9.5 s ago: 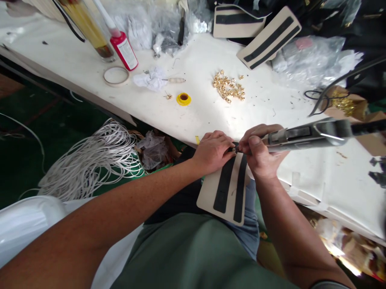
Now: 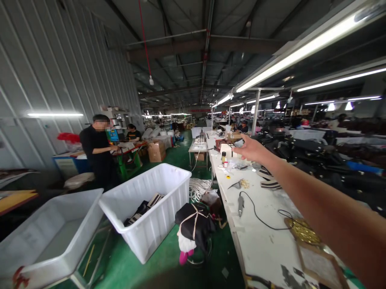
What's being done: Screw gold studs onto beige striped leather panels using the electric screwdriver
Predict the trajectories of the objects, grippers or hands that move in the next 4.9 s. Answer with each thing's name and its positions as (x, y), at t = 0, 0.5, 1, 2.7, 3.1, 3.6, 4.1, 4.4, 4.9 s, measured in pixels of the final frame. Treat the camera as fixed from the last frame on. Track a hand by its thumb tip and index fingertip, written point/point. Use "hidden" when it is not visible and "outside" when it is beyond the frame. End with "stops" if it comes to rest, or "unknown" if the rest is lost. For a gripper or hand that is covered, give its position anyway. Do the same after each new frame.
beige striped panel with gold studs: hidden hidden hidden (266, 272) (241, 259) outside outside outside outside
right hand: (233, 148)/(242, 135) (228, 245)/(227, 243) outside (267, 278)/(261, 280) outside outside unknown

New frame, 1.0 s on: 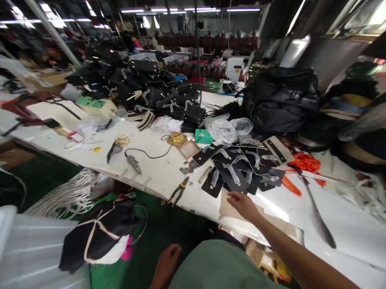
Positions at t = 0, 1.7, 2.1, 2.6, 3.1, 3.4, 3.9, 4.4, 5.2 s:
beige striped panel with gold studs: hidden (176, 204) (159, 217) (173, 232) (215, 262) (220, 261) (220, 252) outside outside
white sticker backing strip: hidden hidden hidden hidden (262, 231) (261, 231) (259, 231) (273, 240) outside
left hand: (181, 248)/(183, 251) (163, 197)/(165, 196) (156, 209)/(151, 207) (175, 218)/(170, 213) (214, 240)/(204, 234) (217, 238)/(209, 233) (216, 229)/(210, 223) (258, 261)/(245, 252) outside
right hand: (230, 198)/(229, 196) (178, 201)/(177, 206) (221, 233)/(221, 236) (245, 249)/(246, 254) (299, 249)/(297, 244) (291, 247)/(294, 251) (290, 243)/(295, 251) (300, 249)/(302, 255) outside

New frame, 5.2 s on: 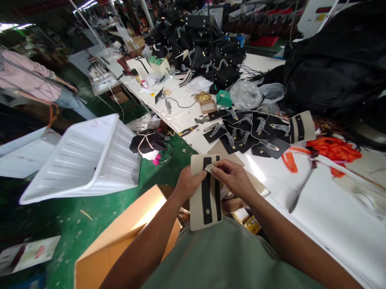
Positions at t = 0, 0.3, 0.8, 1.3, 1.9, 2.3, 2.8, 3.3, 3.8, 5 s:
beige striped panel with gold studs: (206, 192) (200, 193) (196, 198) (197, 199) (204, 187) (197, 180) (199, 170) (200, 171) (194, 174) (154, 227)
white sticker backing strip: (216, 172) (211, 172) (217, 194) (215, 197) (218, 191) (215, 171) (216, 194) (216, 196) (214, 201) (212, 214)
left hand: (207, 171)/(206, 167) (204, 172)/(203, 166) (203, 171)/(202, 165) (204, 169)/(202, 167) (199, 173)/(196, 167) (204, 189)/(203, 185) (208, 188)/(207, 185) (213, 196)/(211, 188) (208, 194)/(205, 191) unknown
right hand: (212, 169)/(212, 170) (207, 169)/(210, 173) (202, 173)/(209, 177) (200, 181)/(206, 189) (213, 187)/(217, 192) (220, 183)/(223, 186) (212, 193)/(216, 199) (213, 194)/(217, 201) (211, 196)/(217, 203) (209, 212)/(216, 218)

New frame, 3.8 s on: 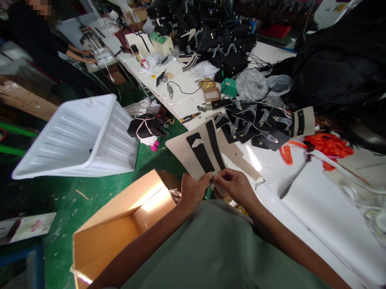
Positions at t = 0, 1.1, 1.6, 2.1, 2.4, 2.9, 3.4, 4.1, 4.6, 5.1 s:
beige striped panel with gold studs: (198, 154) (149, 209) stops
beige striped panel with gold studs: (218, 120) (218, 120) (218, 120) (218, 120) (218, 120) (218, 112) (239, 154) (246, 161) (247, 161) (234, 159)
white sticker backing strip: (215, 181) (213, 191) (219, 157) (218, 130) (220, 128) (230, 131) (235, 157) (236, 161) (236, 162) (264, 165)
right hand: (214, 175)/(219, 183) (212, 188)/(217, 194) (218, 151)/(220, 162) (223, 127)/(220, 137) (227, 127)/(223, 137) (241, 127)/(236, 138) (235, 156)/(234, 162) (236, 161)/(238, 169) (228, 168)/(230, 179) (266, 165)/(262, 172)

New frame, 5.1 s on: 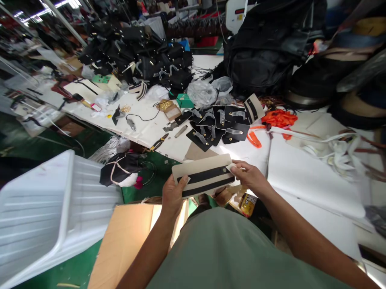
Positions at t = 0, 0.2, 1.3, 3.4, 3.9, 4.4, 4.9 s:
beige striped panel with gold studs: (204, 175) (205, 182) (211, 194) hidden (134, 259) hidden hidden
white sticker backing strip: (232, 168) (229, 175) (231, 183) hidden (190, 171) (182, 149) (190, 143)
left hand: (188, 177)/(184, 170) (182, 177)/(185, 174) (221, 180)/(225, 181) unknown
right hand: (232, 169)/(234, 175) (230, 175)/(233, 180) (229, 184)/(237, 189) unknown

